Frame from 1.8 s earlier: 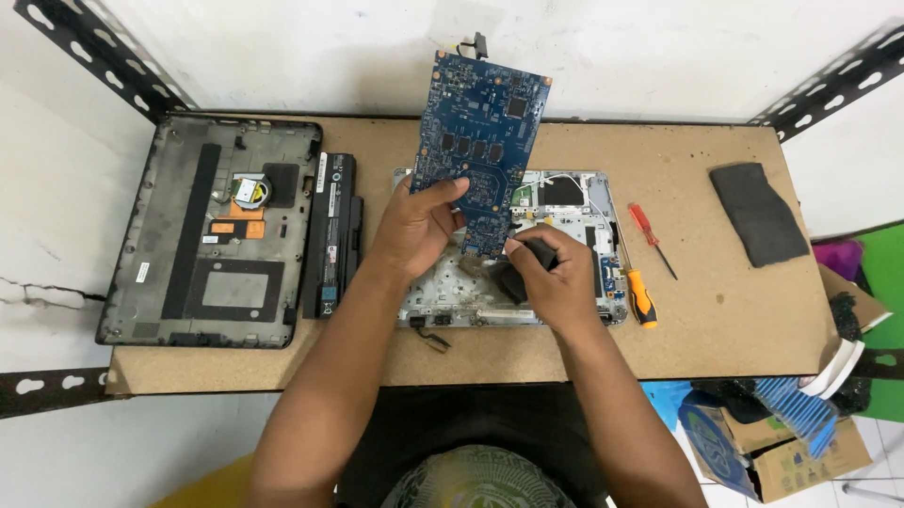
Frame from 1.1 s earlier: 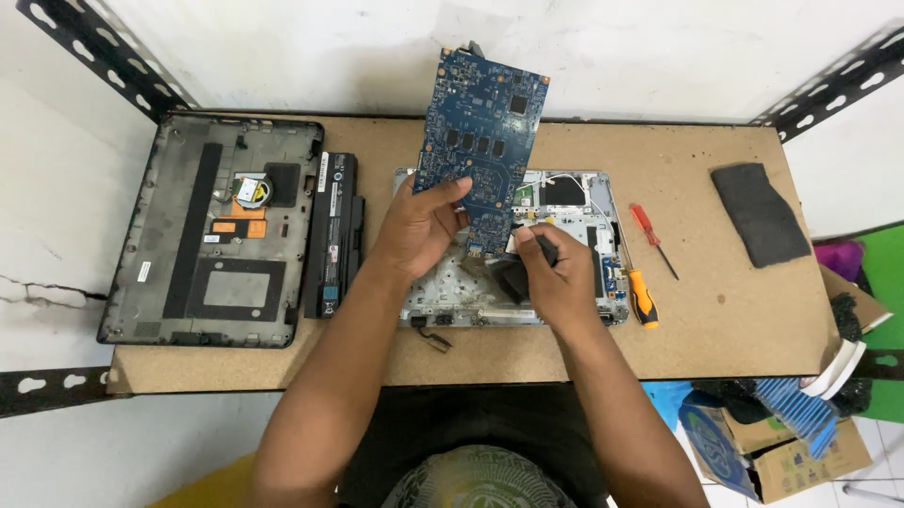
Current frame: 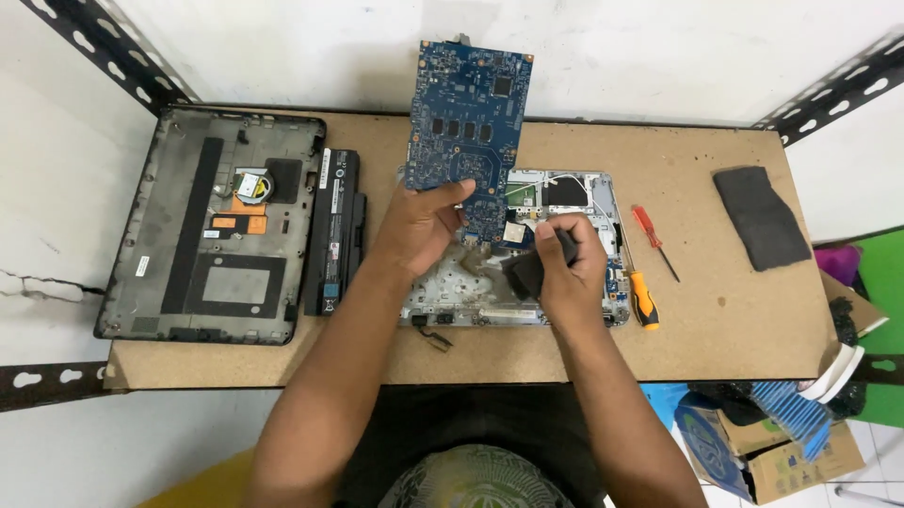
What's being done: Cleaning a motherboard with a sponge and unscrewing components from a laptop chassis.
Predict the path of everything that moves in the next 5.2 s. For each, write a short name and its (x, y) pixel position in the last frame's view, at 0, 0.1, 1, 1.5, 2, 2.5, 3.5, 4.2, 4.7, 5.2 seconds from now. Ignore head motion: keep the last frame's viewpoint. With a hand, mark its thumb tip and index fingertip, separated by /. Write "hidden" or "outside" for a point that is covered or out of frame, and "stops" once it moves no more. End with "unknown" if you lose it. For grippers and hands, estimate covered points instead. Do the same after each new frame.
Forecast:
blue laptop motherboard: (466, 138) (459, 135) (483, 150) (477, 147) (478, 147) (496, 157) (483, 150) (482, 151) (497, 162) (488, 155)
dark gray sponge pad: (534, 265) (547, 262) (537, 193) (526, 201) (556, 165) (549, 183) (571, 170) (523, 202) (559, 190) (533, 208)
left hand: (494, 174)/(473, 166) (481, 172)/(462, 168) (493, 200)/(486, 173) (488, 195)/(483, 166) (488, 196)/(479, 169) (504, 206)/(493, 184) (488, 198)/(483, 174) (488, 198)/(479, 184) (499, 211)/(497, 191) (489, 204)/(483, 187)
right hand: (544, 222)/(536, 236) (566, 226)/(557, 233) (565, 152)/(540, 157) (509, 203)/(510, 172) (555, 161)/(570, 160) (536, 175)/(565, 178) (567, 167)/(580, 154) (498, 208)/(517, 189) (532, 183)/(545, 184) (507, 215)/(510, 206)

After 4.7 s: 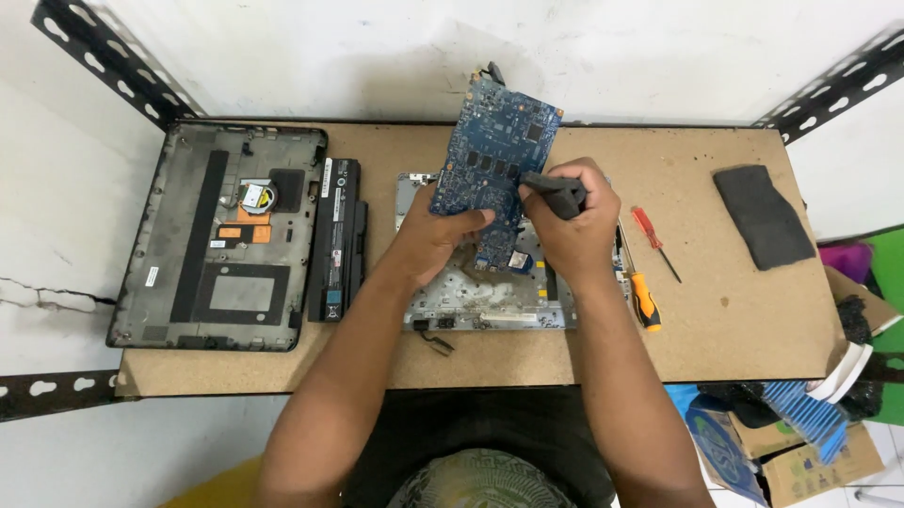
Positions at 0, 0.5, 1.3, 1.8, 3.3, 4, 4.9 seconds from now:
dark gray sponge pad: (557, 193) (531, 211) (599, 172) (581, 180) (578, 182) (565, 193) (563, 177)
left hand: (498, 215)/(495, 196) (488, 208)/(481, 192) (491, 233)/(496, 194) (494, 229)/(494, 194) (495, 219)/(488, 191) stops
right hand: (530, 186)/(543, 187) (506, 219)/(509, 210) (589, 164)/(601, 164) (558, 169)/(576, 167) (552, 176)/(567, 175) (540, 183)/(547, 187) (538, 176)/(544, 172)

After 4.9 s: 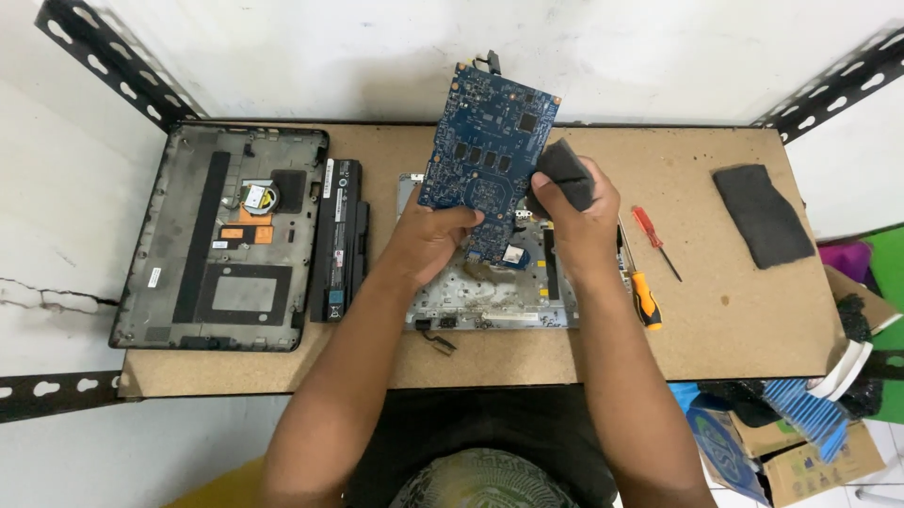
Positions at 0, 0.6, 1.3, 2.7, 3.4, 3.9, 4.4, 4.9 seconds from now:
dark gray sponge pad: (562, 176) (567, 183) (565, 188) (562, 184) (557, 185) (577, 180) stops
left hand: (493, 216)/(487, 184) (498, 222)/(494, 191) (493, 224)/(486, 185) (494, 216)/(480, 190) (491, 208)/(482, 169) (489, 213)/(481, 161) (495, 227)/(494, 184) (473, 225)/(473, 197)
right hand: (538, 176)/(544, 172) (529, 185)/(554, 178) (528, 187)/(550, 183) (527, 191)/(548, 179) (528, 188)/(548, 179) (569, 162)/(574, 167) (562, 175)/(584, 166) (555, 178)/(572, 177)

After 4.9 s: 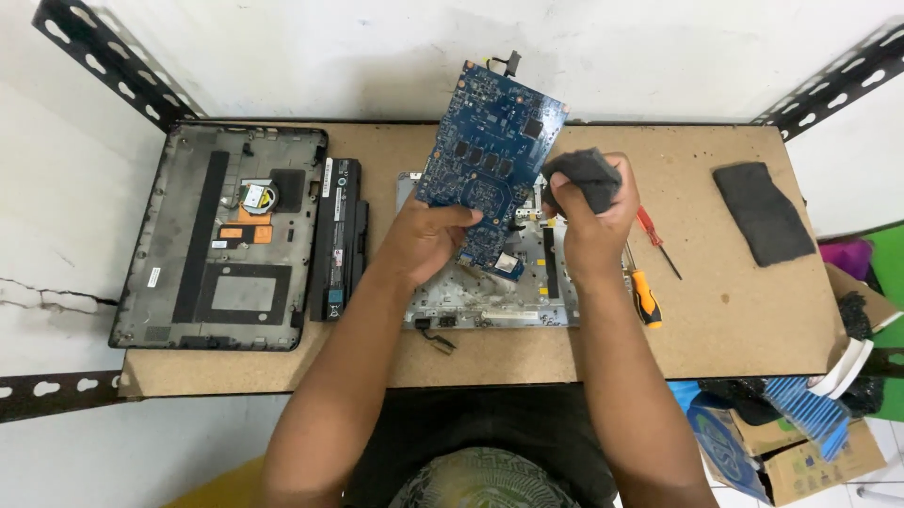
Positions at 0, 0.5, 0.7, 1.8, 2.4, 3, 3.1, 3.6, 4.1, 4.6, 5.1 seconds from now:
dark gray sponge pad: (583, 179) (555, 188) (558, 188) (556, 189) (557, 190) (560, 190) (561, 184) stops
left hand: (474, 223)/(474, 195) (487, 218)/(486, 170) (488, 215)/(485, 165) (488, 210)/(477, 152) (491, 214)/(482, 161) (491, 207)/(477, 154) (490, 205)/(477, 154) (491, 207)/(479, 160) (497, 208)/(487, 164) (502, 207)/(491, 168) (506, 202)/(491, 175)
right hand: (556, 176)/(573, 174) (528, 187)/(540, 190) (528, 187)/(539, 191) (526, 189)/(542, 190) (530, 193)/(541, 196) (534, 192)/(543, 191) (535, 188)/(542, 184) (526, 189)/(537, 177) (529, 189)/(545, 172) (538, 187)/(549, 171) (537, 184)/(544, 170)

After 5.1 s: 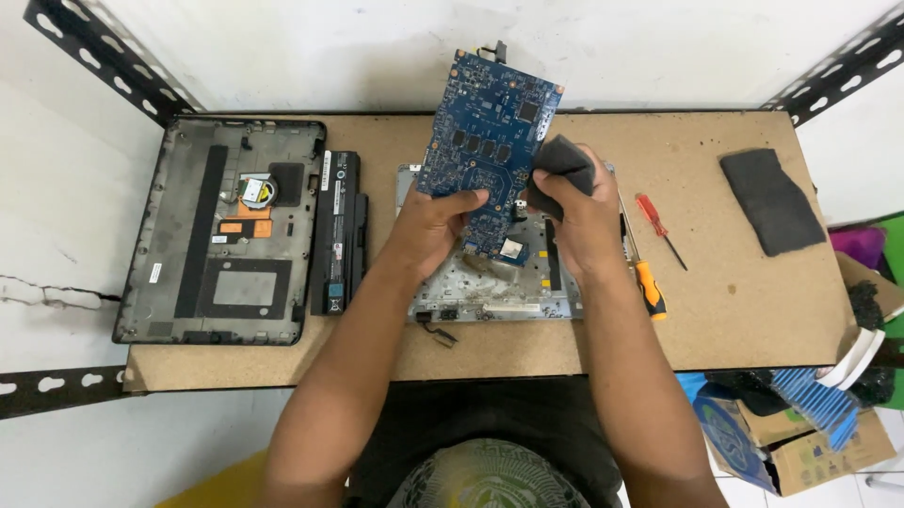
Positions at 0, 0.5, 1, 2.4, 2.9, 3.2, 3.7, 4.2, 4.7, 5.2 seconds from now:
blue laptop motherboard: (487, 150) (488, 151) (491, 152) (497, 161) (498, 152) (498, 148) (488, 145) (513, 155) (498, 162) (480, 159)
dark gray sponge pad: (561, 169) (563, 169) (564, 170) (604, 162) (589, 161) (564, 158) (532, 172) (568, 176) (570, 168) (547, 176)
left hand: (503, 194)/(488, 166) (505, 193)/(489, 164) (500, 200)/(492, 159) (420, 137)/(503, 165) (440, 147)/(500, 157) (464, 178)/(487, 146) (469, 190)/(463, 126) (512, 193)/(459, 118) (480, 183)/(471, 147) (467, 167)/(455, 132)
right hand: (536, 175)/(544, 160) (530, 178)/(548, 160) (530, 181)/(553, 165) (582, 158)/(600, 159) (571, 158)/(582, 158) (556, 154)/(579, 141) (549, 165)/(526, 141) (529, 177)/(534, 158) (531, 173)/(543, 147) (532, 168)/(540, 165)

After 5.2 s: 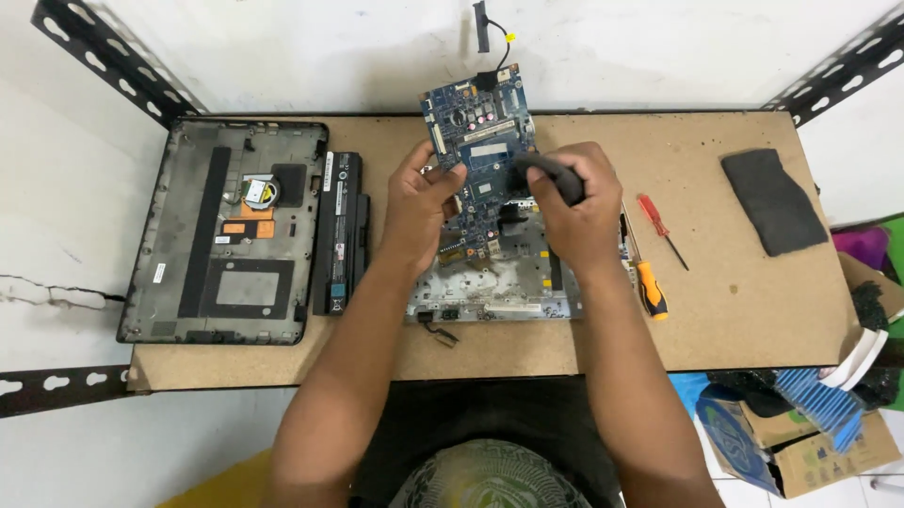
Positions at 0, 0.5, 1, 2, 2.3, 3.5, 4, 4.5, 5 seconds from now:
blue laptop motherboard: (482, 159) (479, 159) (476, 158) (341, 138) (226, 187) (239, 225) (256, 222) stops
dark gray sponge pad: (548, 176) (520, 196) (520, 198) (533, 188) (522, 196) (700, 183) (697, 200) (711, 197) (555, 258)
left hand: (468, 168)/(456, 133) (470, 169)/(454, 135) (470, 164)/(455, 127) (323, 156)/(294, 122) (197, 204)/(176, 170) (208, 207)/(181, 193) (289, 193)/(270, 171) (412, 193)/(413, 178) (560, 242)/(556, 217)
right hand: (533, 168)/(541, 166) (506, 178)/(504, 184) (508, 183)/(500, 179) (518, 179)/(525, 166) (508, 197)/(515, 181) (685, 181)/(689, 178) (667, 200)/(693, 189) (699, 167)/(742, 149) (518, 248)/(564, 179)

